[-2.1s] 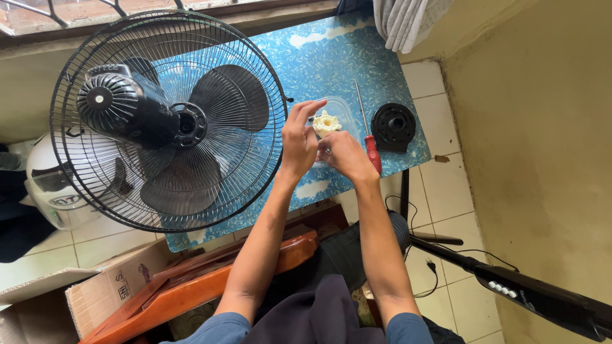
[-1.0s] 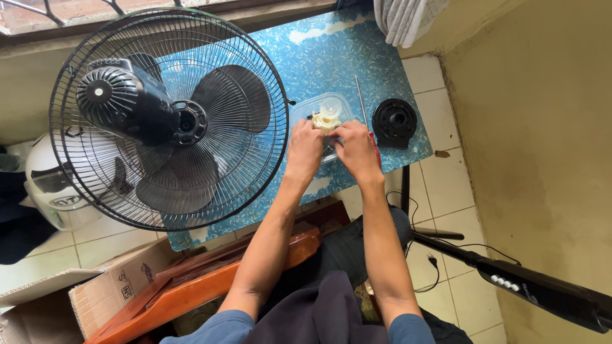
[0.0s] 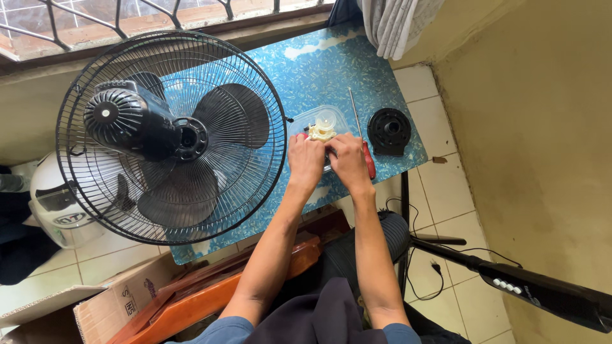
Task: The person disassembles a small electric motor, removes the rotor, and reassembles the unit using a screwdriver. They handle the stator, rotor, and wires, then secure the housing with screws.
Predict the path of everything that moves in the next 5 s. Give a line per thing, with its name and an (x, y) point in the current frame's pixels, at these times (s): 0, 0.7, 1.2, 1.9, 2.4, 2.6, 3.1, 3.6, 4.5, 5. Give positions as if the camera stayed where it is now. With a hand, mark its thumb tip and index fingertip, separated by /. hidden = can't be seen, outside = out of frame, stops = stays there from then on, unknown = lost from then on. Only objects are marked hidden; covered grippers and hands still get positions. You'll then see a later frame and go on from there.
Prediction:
left hand: (317, 149)/(317, 153) (323, 156)/(318, 154) (329, 147)/(327, 141) (338, 141)/(337, 136) (341, 141)/(340, 136) (340, 139)/(339, 134) (341, 138)/(341, 133) stops
right hand: (327, 150)/(324, 147) (329, 152)/(326, 147) (332, 142)/(333, 136) (347, 145)/(345, 142) (348, 140)/(347, 140) (348, 142)/(349, 135) (351, 140)/(348, 134) (352, 140)/(348, 137) (354, 136)/(346, 142) (353, 136)/(347, 136)

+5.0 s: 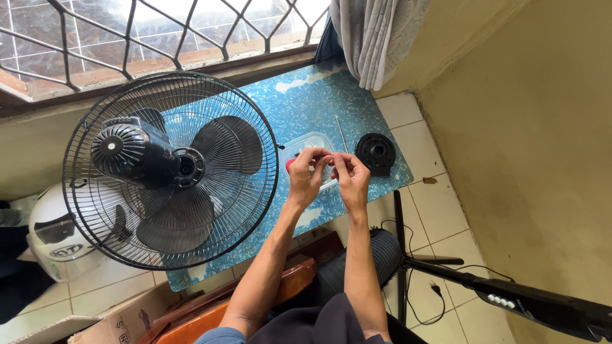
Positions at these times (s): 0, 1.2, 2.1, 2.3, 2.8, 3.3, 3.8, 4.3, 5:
small metal screw: (332, 157) (334, 157) (337, 159) (340, 164) (355, 183) (358, 185) (335, 179) (350, 179) (426, 246)
left hand: (328, 157)/(328, 153) (328, 157)/(327, 152) (333, 159)/(332, 156) (338, 165)/(336, 161) (352, 184)/(350, 179) (351, 188)/(353, 180) (332, 176)/(331, 175) (346, 181)/(347, 174) (421, 248)/(424, 240)
right hand: (337, 155)/(331, 155) (338, 158)/(335, 154) (339, 161)/(337, 158) (344, 165)/(342, 164) (362, 183)/(358, 183) (363, 186)/(360, 185) (340, 179)/(338, 179) (350, 179)/(349, 179) (429, 246)/(426, 245)

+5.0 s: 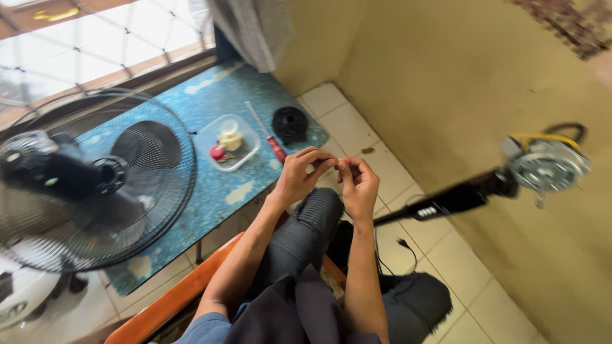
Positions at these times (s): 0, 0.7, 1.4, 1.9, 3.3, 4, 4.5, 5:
silver electric fan motor with yellow wires: (547, 166) (547, 166) (547, 166) (547, 166) (524, 169) (525, 167) stops
small metal screw: (337, 162) (466, 209) (500, 182) (518, 150) hidden hidden hidden hidden
left hand: (331, 164)/(332, 157) (458, 205)/(463, 199) (492, 180)/(495, 173) (514, 148)/(518, 141) (513, 162)/(520, 155) (517, 158)/(523, 152) (510, 164)/(534, 154) (508, 164)/(521, 153)
right hand: (339, 161)/(339, 163) (470, 213)/(469, 210) (559, 205)/(557, 200) (524, 203)/(536, 199) (536, 185)/(539, 180) (531, 184)/(533, 179) (531, 183)/(535, 178) (546, 184)/(548, 188)

